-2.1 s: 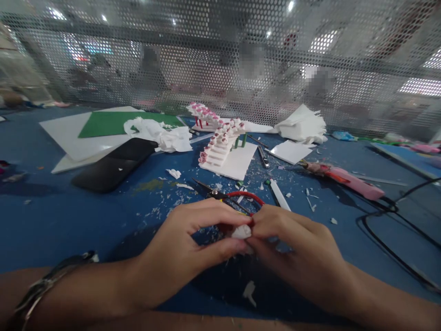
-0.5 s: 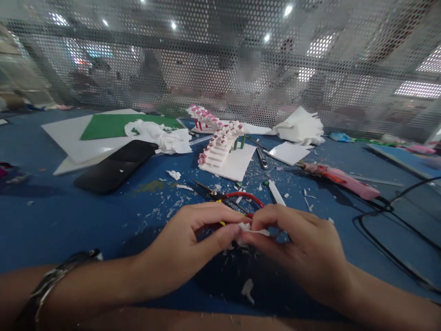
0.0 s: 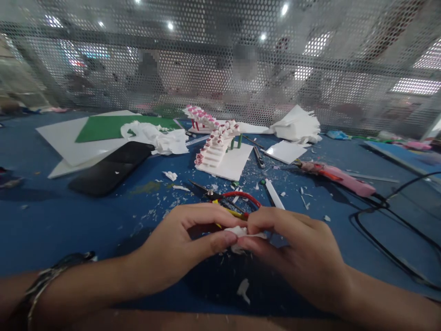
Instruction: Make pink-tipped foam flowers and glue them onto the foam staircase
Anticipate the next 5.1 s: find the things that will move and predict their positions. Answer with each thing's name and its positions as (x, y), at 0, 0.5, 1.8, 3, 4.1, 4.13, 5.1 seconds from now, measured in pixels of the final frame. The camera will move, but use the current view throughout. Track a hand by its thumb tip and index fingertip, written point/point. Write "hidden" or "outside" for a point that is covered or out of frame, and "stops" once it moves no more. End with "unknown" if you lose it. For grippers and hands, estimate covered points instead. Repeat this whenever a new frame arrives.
left hand: (238, 238)/(250, 239) (235, 223)/(241, 223) (227, 238)/(241, 243) (229, 233)/(242, 228) (233, 226)/(234, 229) (233, 225)/(234, 228) (236, 232)/(233, 239)
right hand: (243, 233)/(250, 241) (244, 228)/(248, 238) (241, 245)/(245, 250) (244, 243)/(244, 252) (242, 247)/(241, 231) (240, 250)/(239, 232) (249, 241)/(240, 242)

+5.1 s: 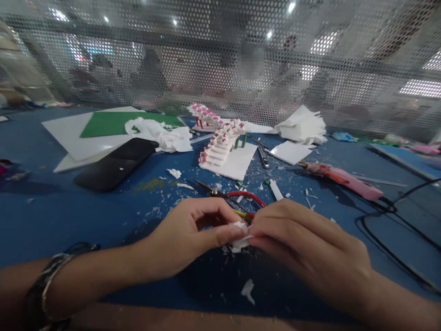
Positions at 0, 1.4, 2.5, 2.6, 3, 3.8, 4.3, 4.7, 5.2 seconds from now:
white rolled flower: (240, 234) (241, 224) (239, 221) (240, 222) (241, 224) (240, 227) stops
left hand: (243, 232)/(241, 239) (239, 220)/(246, 209) (238, 228)/(245, 225) (240, 227)/(245, 225) (246, 227)/(249, 231) (243, 224)/(247, 238) (240, 224)/(242, 233) (237, 231)/(242, 238) (237, 234)/(242, 248)
right hand: (257, 242)/(249, 243) (250, 232)/(255, 241) (250, 231)/(248, 236) (251, 229)/(251, 239) (250, 238)/(249, 232) (257, 237)/(243, 242) (255, 237)/(250, 245) (249, 228)/(252, 238) (244, 227)/(256, 236)

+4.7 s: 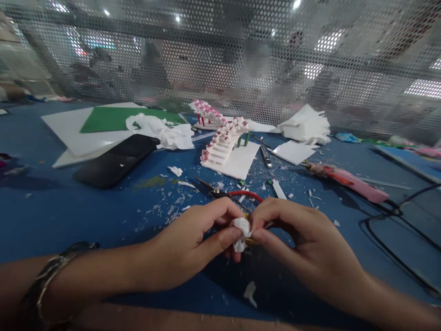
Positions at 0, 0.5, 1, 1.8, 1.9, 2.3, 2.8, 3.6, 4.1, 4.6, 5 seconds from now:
white rolled flower: (242, 230) (244, 231) (243, 230) (242, 226) (242, 226) (243, 231) (242, 243) (240, 249) (236, 232) (234, 217) (235, 221)
pink hot glue gun: (345, 178) (345, 178) (345, 178) (345, 178) (345, 178) (345, 178) (345, 178) (345, 178) (355, 176) (303, 161) (287, 174)
left hand: (241, 232)/(245, 240) (240, 235)/(245, 250) (242, 239)/(247, 255) (247, 227)/(246, 248) (247, 228)/(244, 255) (243, 235)/(244, 262) (240, 251)/(240, 273) (225, 242)/(237, 240) (221, 221)/(225, 218) (220, 208)/(223, 210) (220, 212)/(219, 216)
right hand: (252, 229)/(255, 240) (248, 228)/(260, 238) (252, 234)/(254, 242) (255, 229)/(258, 239) (254, 230)/(256, 240) (247, 233)/(250, 234) (249, 245)/(255, 250) (359, 186)/(375, 187) (345, 178)/(353, 191) (308, 188)/(315, 177) (298, 204)/(304, 192)

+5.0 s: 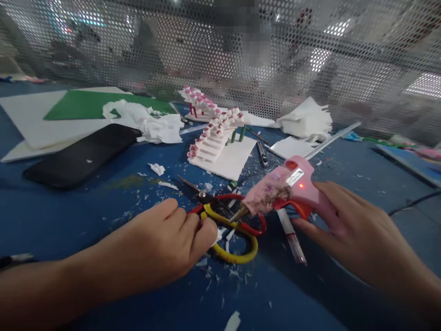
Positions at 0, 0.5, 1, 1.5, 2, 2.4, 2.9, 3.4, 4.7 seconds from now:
white rolled flower: (219, 235) (224, 249) (223, 248) (220, 247) (211, 233) (209, 233) (208, 234) (210, 244) (208, 269)
pink hot glue gun: (289, 190) (282, 200) (280, 203) (304, 182) (322, 188) stops
left hand: (200, 225)/(201, 227) (202, 239)/(208, 239) (202, 238)/(207, 237) (200, 236)/(205, 237) (204, 236)/(197, 233) (206, 238)/(202, 235) (206, 241)/(206, 238) (209, 255)/(190, 263) (207, 274)/(188, 280)
right hand: (297, 217)/(304, 200) (293, 223)/(302, 221) (296, 225)/(296, 218) (307, 198)/(313, 199) (287, 228)/(318, 240) (217, 257)/(256, 264) (224, 245)/(256, 258) (229, 240)/(258, 257) (239, 273)/(222, 272)

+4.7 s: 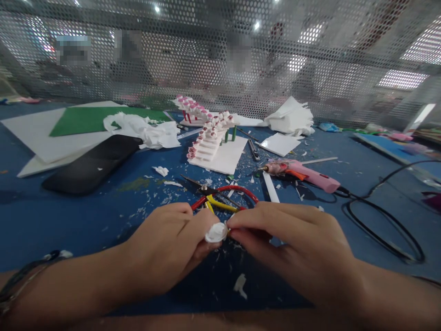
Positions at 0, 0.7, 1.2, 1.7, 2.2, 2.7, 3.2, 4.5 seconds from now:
white rolled flower: (216, 233) (217, 242) (213, 221) (207, 196) (203, 196) (205, 201) (206, 206) (215, 207)
red and yellow handled scissors: (216, 198) (216, 198) (216, 195) (287, 195) (272, 226) (267, 227) (267, 228) (276, 222)
left hand: (217, 233)/(201, 248) (216, 237)/(203, 256) (209, 224)/(202, 240) (202, 199)/(212, 199) (201, 195)/(210, 198) (203, 204)/(216, 201) (203, 206)/(211, 207) (203, 205)/(204, 219)
right hand: (239, 229)/(227, 232) (246, 206)/(247, 211) (229, 203)/(229, 201) (276, 198)/(281, 209) (266, 233)/(284, 241) (261, 233)/(279, 240) (266, 227)/(277, 240) (272, 248)/(294, 255)

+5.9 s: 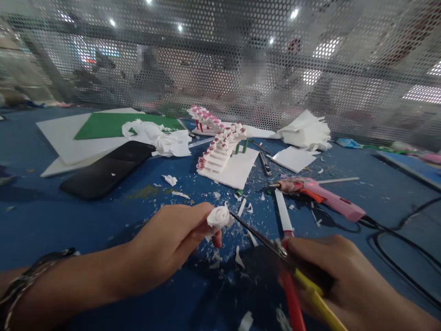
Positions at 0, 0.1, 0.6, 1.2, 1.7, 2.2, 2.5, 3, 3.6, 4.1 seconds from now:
white rolled flower: (218, 218) (218, 219) (219, 224) (213, 224) (212, 226) (211, 230) (211, 229) (210, 227) (212, 226) (213, 235)
red and yellow handled scissors: (288, 260) (288, 260) (284, 260) (279, 264) (279, 267) (280, 269) (283, 268) (284, 267) (286, 270) (286, 270)
left hand: (212, 220)/(214, 243) (212, 221)/(214, 244) (213, 231)/(217, 253) (212, 219)/(201, 262) (214, 228)/(202, 258) (210, 232)/(197, 256) (209, 232)/(199, 256) (210, 228)/(199, 253) (214, 227)/(197, 257) (217, 237)/(190, 266)
right hand: (276, 275)/(302, 291) (279, 279)/(305, 295) (275, 276)/(303, 289) (279, 274)/(295, 289) (285, 269)/(292, 289) (285, 272)/(295, 292) (289, 279)/(295, 292) (289, 279)/(295, 290) (299, 284)/(294, 290) (297, 284)/(294, 292)

